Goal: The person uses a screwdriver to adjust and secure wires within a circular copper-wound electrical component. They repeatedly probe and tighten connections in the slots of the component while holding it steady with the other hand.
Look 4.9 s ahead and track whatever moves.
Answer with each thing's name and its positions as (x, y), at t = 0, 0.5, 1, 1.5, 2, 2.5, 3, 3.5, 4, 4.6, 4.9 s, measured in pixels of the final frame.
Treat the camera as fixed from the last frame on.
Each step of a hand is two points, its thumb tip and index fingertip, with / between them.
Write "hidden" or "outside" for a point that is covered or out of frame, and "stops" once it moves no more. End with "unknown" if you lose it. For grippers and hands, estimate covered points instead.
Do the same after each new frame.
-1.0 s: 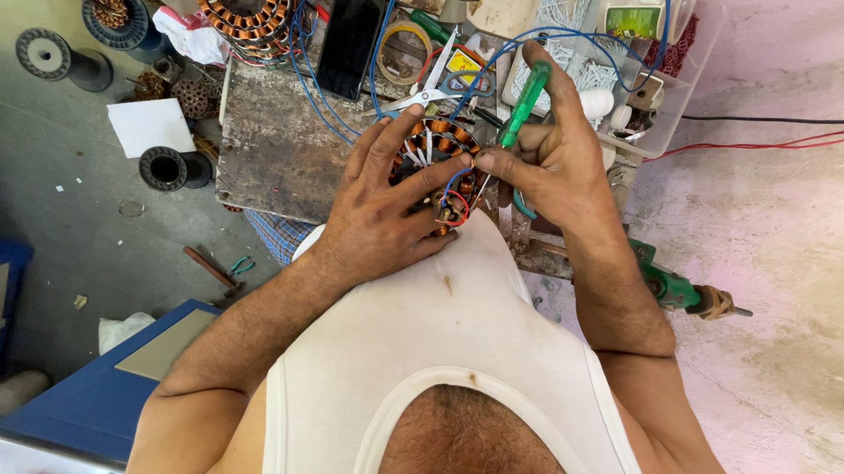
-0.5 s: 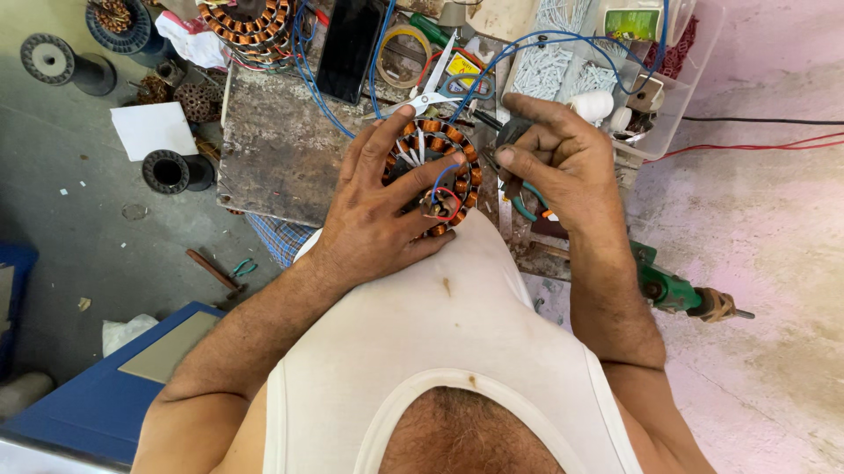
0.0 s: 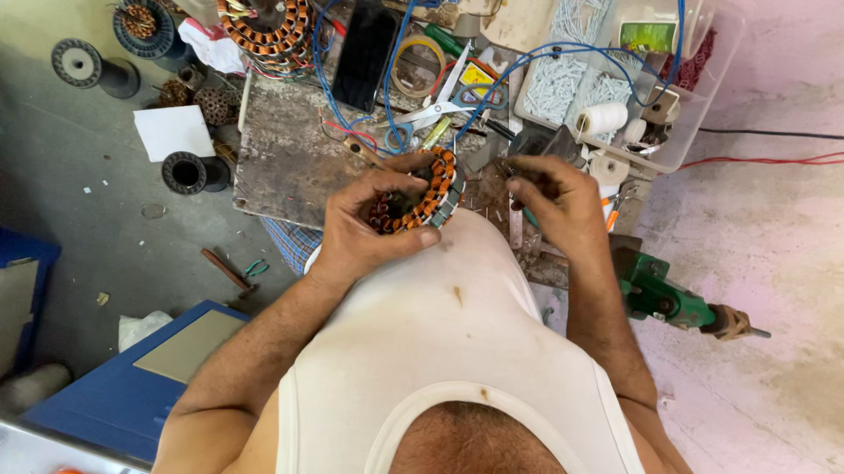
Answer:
copper-wound circular stator: (419, 195) (407, 187) (409, 185) (407, 188) (403, 192) (400, 197) (374, 210) (370, 194) (366, 189) (366, 195) (365, 197)
green-handled screwdriver: hidden hidden hidden hidden (473, 191) (497, 197) (560, 191) (536, 201) (461, 184) (454, 197) (443, 191)
left hand: (434, 240)/(423, 187) (437, 241)/(428, 212) (440, 241)/(424, 224) (438, 242)/(413, 228) (433, 246)/(400, 230) (422, 252)/(396, 230) (366, 249)/(384, 201) (318, 140)/(382, 145) (313, 127)/(395, 155) (316, 135)/(393, 161) (321, 138)/(394, 164)
right hand: (511, 185)/(513, 161) (468, 197)/(470, 187) (464, 183)/(463, 164) (455, 194)/(465, 173) (482, 184)/(469, 171) (513, 199)/(506, 183) (544, 203)/(556, 194) (502, 203)/(519, 186) (427, 171)/(448, 162) (424, 181)/(442, 178) (411, 175)/(424, 171)

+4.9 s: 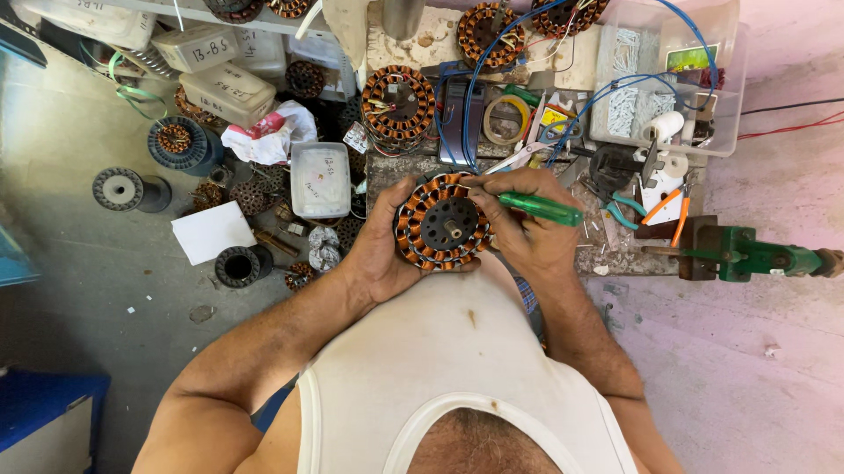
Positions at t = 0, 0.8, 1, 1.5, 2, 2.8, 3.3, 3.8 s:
green-handled screwdriver: (514, 201) (529, 190) (539, 208) (505, 238) (508, 238) (514, 254) (561, 206) (519, 209)
left hand: (405, 177)/(461, 189) (408, 173)/(467, 188) (406, 174)/(464, 187) (404, 179)/(437, 177) (404, 174)/(455, 184) (395, 174)/(452, 188) (387, 171)/(457, 184) (390, 168)/(456, 177)
right hand: (481, 194)/(495, 187) (495, 187)/(507, 178) (497, 190)/(500, 187) (452, 200)/(447, 185) (460, 204)/(461, 187) (466, 209)/(462, 199) (523, 204)/(539, 183) (484, 204)/(512, 193)

